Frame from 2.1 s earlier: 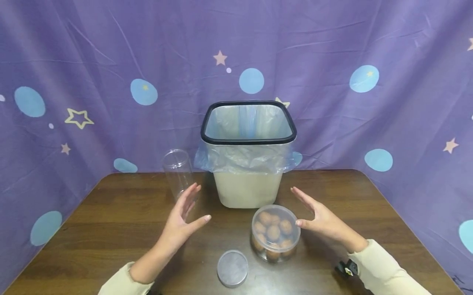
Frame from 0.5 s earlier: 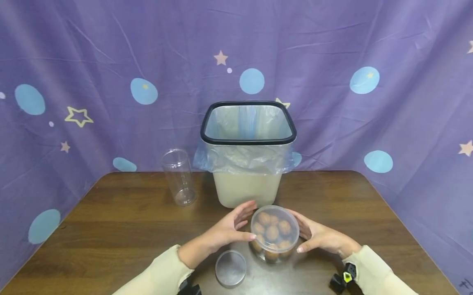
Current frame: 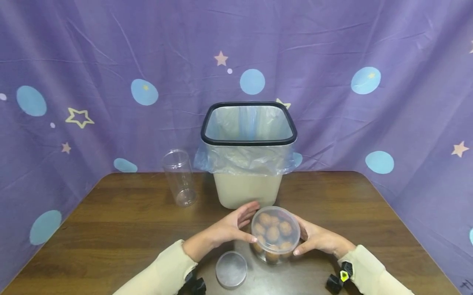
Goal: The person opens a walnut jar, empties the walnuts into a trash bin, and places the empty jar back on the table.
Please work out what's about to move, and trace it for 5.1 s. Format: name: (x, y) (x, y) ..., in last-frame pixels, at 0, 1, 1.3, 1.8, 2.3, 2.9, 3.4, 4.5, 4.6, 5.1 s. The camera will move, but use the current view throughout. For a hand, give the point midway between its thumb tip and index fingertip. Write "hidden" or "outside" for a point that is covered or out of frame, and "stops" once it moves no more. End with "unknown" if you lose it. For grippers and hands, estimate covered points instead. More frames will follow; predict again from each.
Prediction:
clear lidded plastic jar of walnuts: (275, 234) (273, 235) (271, 232) (266, 230) (259, 227) (252, 223) (247, 217) stops
left hand: (251, 220) (256, 224) (253, 222) (247, 220) (239, 216) (235, 212) (230, 207) stops
right hand: (281, 231) (278, 232) (277, 229) (272, 226) (267, 223) (261, 218) (257, 211) (252, 213) stops

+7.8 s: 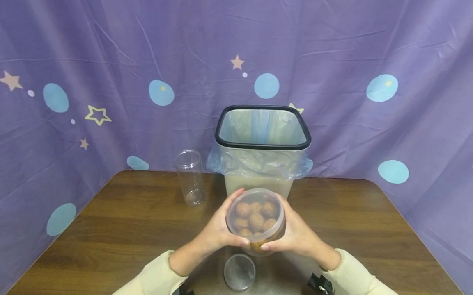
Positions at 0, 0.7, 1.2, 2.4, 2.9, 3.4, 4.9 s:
clear lidded plastic jar of walnuts: (256, 220) (256, 221) (257, 220) (258, 218) (259, 217) (258, 217) (265, 221)
right hand: (258, 218) (258, 219) (259, 220) (259, 217) (260, 218) (258, 218) (269, 219)

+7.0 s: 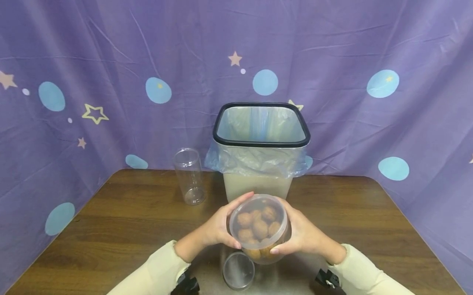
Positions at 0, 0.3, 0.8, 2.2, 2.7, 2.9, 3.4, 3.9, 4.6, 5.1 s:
clear lidded plastic jar of walnuts: (259, 227) (259, 227) (260, 229) (260, 218) (261, 214) (262, 216) (265, 216) (263, 228) (261, 237) (261, 234)
right hand: (263, 223) (263, 223) (263, 225) (260, 216) (259, 213) (261, 215) (266, 216) (266, 227) (264, 233) (264, 230)

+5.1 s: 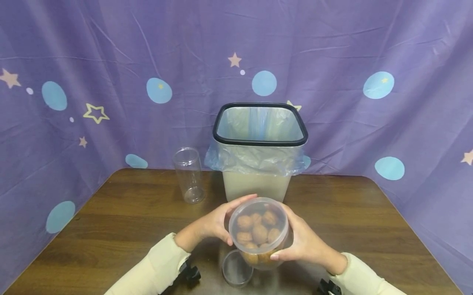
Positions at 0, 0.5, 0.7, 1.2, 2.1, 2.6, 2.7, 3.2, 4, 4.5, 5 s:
clear lidded plastic jar of walnuts: (259, 231) (260, 228) (261, 227) (262, 222) (265, 215) (267, 217) (266, 218) (263, 225) (261, 233) stops
right hand: (263, 227) (264, 225) (264, 224) (266, 220) (266, 215) (268, 217) (268, 218) (266, 224) (266, 230) stops

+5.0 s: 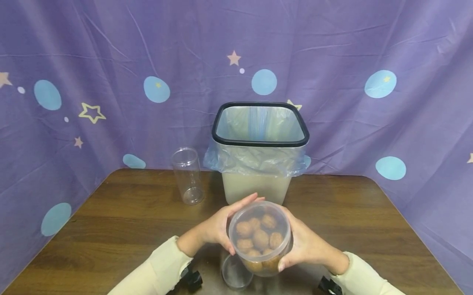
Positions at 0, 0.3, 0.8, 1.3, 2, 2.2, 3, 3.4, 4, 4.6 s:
clear lidded plastic jar of walnuts: (260, 237) (260, 236) (263, 229) (265, 224) (266, 220) (265, 220) (267, 222) (265, 225) (263, 232) (262, 234)
right hand: (267, 234) (264, 233) (265, 227) (267, 223) (264, 220) (263, 219) (268, 219) (267, 223) (265, 230) (264, 231)

